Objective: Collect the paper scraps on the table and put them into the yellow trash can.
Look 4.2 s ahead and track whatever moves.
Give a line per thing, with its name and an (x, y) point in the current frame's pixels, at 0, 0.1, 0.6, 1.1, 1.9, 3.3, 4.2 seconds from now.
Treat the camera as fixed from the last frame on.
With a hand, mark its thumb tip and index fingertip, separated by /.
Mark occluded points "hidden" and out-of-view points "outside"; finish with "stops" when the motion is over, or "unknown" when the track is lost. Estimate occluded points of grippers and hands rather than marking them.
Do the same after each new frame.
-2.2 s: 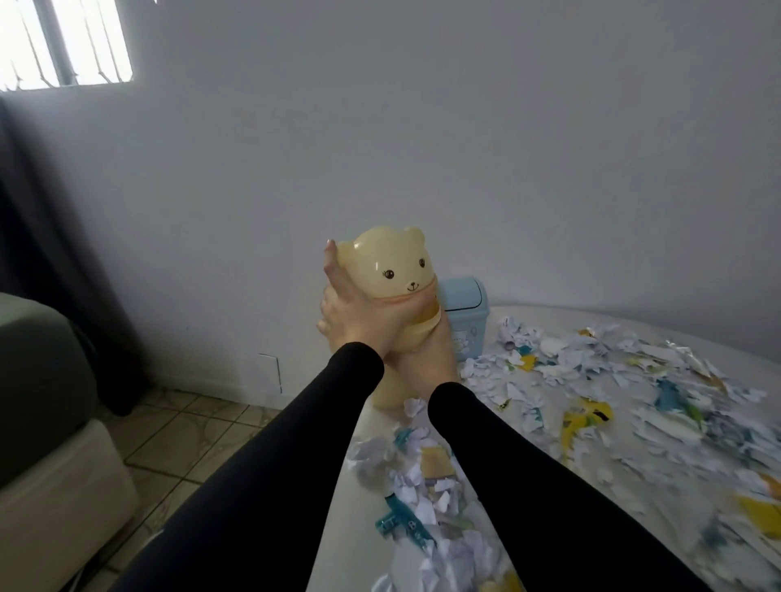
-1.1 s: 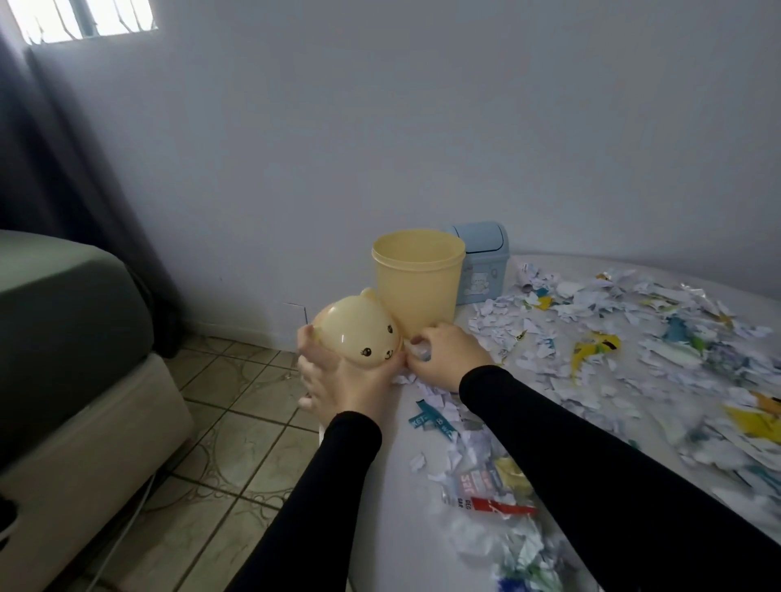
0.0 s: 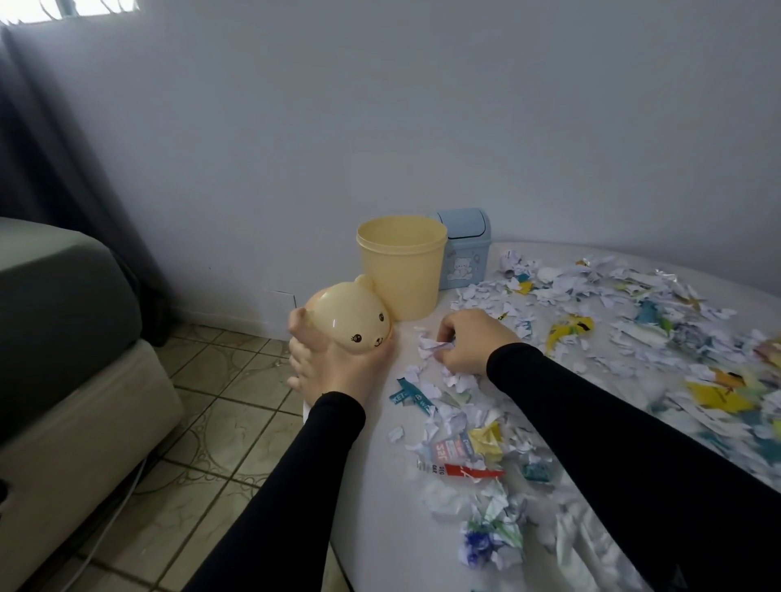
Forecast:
yellow bear-head lid: (347, 320) (347, 321) (371, 323) stops
handful of white and yellow paper scraps: (455, 400) (455, 400) (455, 400) (472, 373) (475, 374) (444, 265) (408, 166)
red, white and yellow wrapper: (464, 452) (464, 452) (464, 452) (464, 452) (464, 452) (459, 327) (439, 323)
left hand: (399, 325)/(306, 310) (400, 328)/(306, 310) (422, 329)/(363, 285) (506, 371)/(466, 325) (510, 395)/(467, 340) (440, 264)/(437, 279) (405, 165)/(403, 170)
right hand: (437, 353)/(440, 348) (447, 355)/(445, 345) (455, 329)/(452, 321) (457, 293)/(457, 282) (471, 318)/(469, 323) (491, 246)/(509, 275) (430, 150)/(431, 181)

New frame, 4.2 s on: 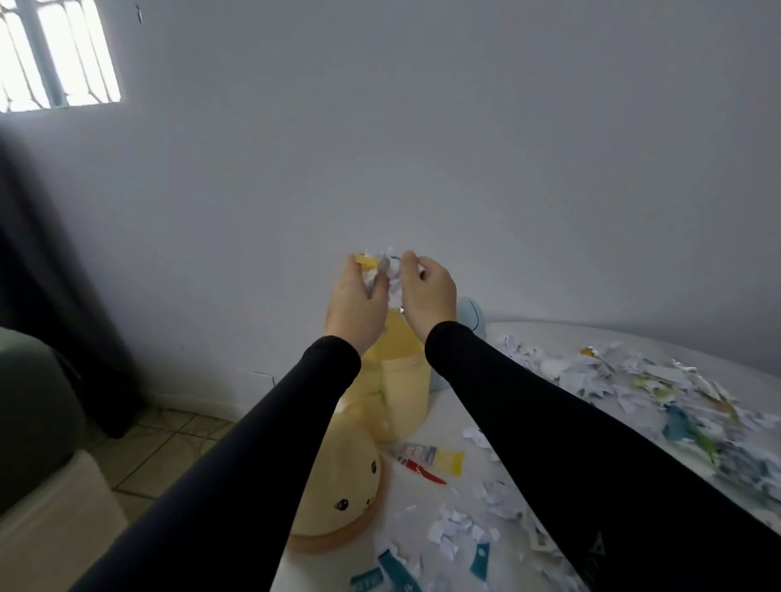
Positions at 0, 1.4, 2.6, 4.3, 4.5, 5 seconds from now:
red, white and yellow wrapper: (428, 460) (450, 465) (430, 296) hidden hidden hidden
left hand: (381, 266)/(379, 271) (426, 468)/(432, 466) (380, 318)/(408, 282) (429, 480)/(430, 482) (441, 491)/(445, 500) outside/(466, 591)
right hand: (409, 249)/(411, 284) (427, 461)/(434, 450) (448, 293)/(444, 292) (457, 491)/(448, 476) (475, 500)/(449, 495) outside

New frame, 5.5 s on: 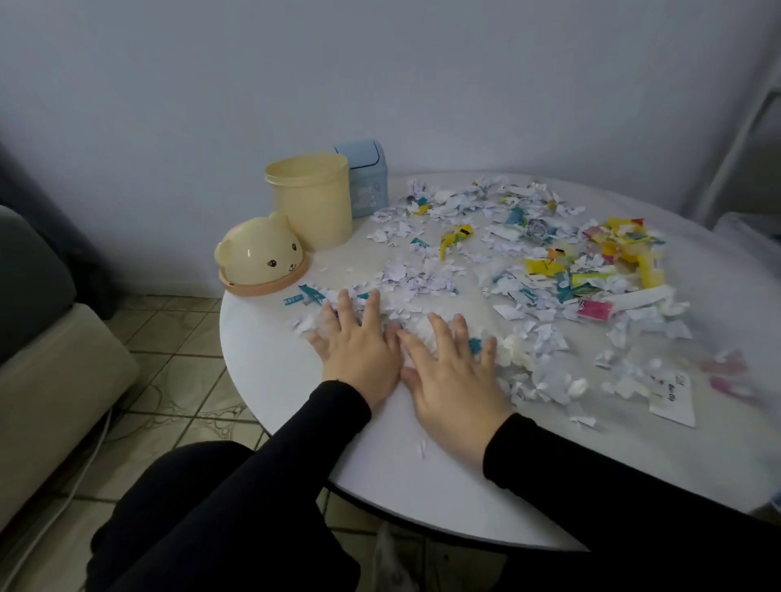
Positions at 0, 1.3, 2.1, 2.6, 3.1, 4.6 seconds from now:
handful of white, purple and teal paper scraps: (400, 320) (394, 290) (388, 295) (386, 290) (386, 279) (309, 120)
left hand: (391, 319)/(372, 287) (390, 293)/(365, 275) (403, 312)/(390, 256) (388, 292)/(385, 264) (363, 278)/(363, 272) (297, 130)/(300, 137)
right hand: (406, 358)/(402, 319) (408, 299)/(420, 267) (402, 272)/(412, 255) (382, 277)/(392, 255) (396, 259)/(417, 274) (318, 70)/(323, 95)

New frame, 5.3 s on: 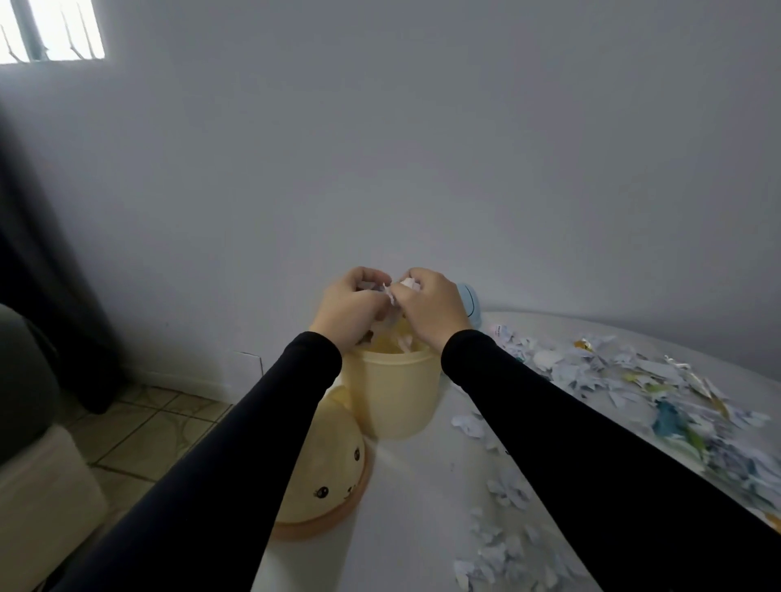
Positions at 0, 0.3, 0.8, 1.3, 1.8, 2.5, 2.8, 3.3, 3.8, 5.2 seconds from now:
handful of white, purple and teal paper scraps: (390, 297) (392, 317) hidden hidden hidden hidden hidden hidden hidden hidden
handful of mixed paper scraps: outside outside outside outside outside outside outside outside outside (689, 548)
left hand: (383, 307)/(392, 286) (394, 297)/(396, 288) (400, 304)/(414, 297) (487, 561)/(491, 512) outside/(479, 575) (505, 564)/(432, 482) outside/(584, 575) outside outside (708, 584)/(714, 547)
right hand: (393, 285)/(396, 299) (381, 332)/(382, 306) (427, 319)/(420, 303) (507, 524)/(491, 480) (572, 591)/(547, 554) outside/(557, 533) outside/(592, 575) outside outside outside

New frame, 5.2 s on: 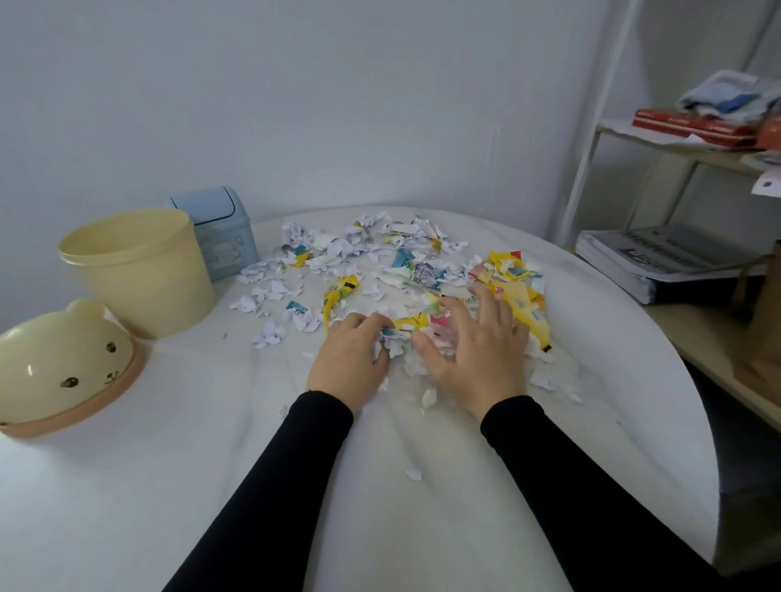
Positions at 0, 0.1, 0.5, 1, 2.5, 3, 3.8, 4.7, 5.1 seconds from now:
handful of mixed paper scraps: (405, 336) (401, 336) (400, 338) (387, 330) (281, 237) (142, 145) (140, 182) (135, 231) (146, 232)
left hand: (383, 343)/(391, 322) (376, 341)/(382, 322) (397, 343)/(367, 349) (366, 341)/(357, 300) (241, 236)/(254, 254) (79, 127)/(97, 138) (91, 196)/(85, 165) (108, 225)/(127, 217) (88, 217)/(113, 217)
right hand: (419, 328)/(443, 302) (414, 331)/(444, 296) (393, 353)/(427, 293) (411, 335)/(421, 318) (307, 235)/(302, 243) (158, 137)/(166, 145) (136, 164)/(139, 171) (139, 229)/(127, 218) (150, 222)/(171, 227)

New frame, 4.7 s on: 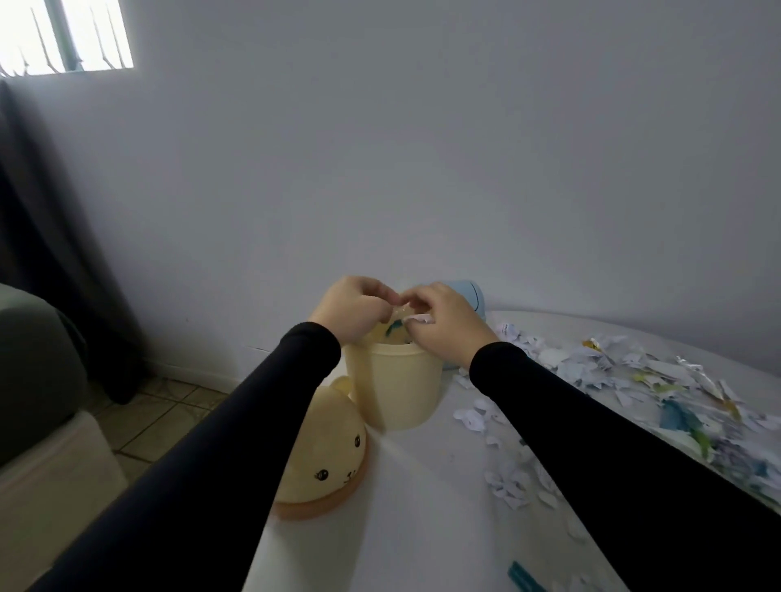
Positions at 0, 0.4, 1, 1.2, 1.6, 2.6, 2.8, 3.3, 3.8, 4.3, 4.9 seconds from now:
handful of mixed paper scraps: (400, 319) (412, 324) (416, 326) stops
small heap of white paper scraps: outside outside outside outside outside outside outside outside (602, 583) (618, 573) (671, 568)
left hand: (386, 311)/(401, 306) (375, 302)/(386, 302) (448, 312)/(437, 324) (422, 318)/(418, 334) (476, 335)/(483, 333) (522, 443)/(497, 404) (503, 422)/(493, 398) (545, 459)/(535, 449) (608, 562)/(600, 543) outside/(587, 531) outside/(655, 528)
right hand: (405, 318)/(395, 304) (427, 319)/(430, 320) (389, 377)/(452, 296) (388, 378)/(425, 313) (463, 403)/(472, 349) (532, 438)/(520, 408) (518, 414)/(505, 388) (554, 454)/(539, 439) (641, 568)/(617, 549) outside/(676, 561) (769, 591)/(764, 538)

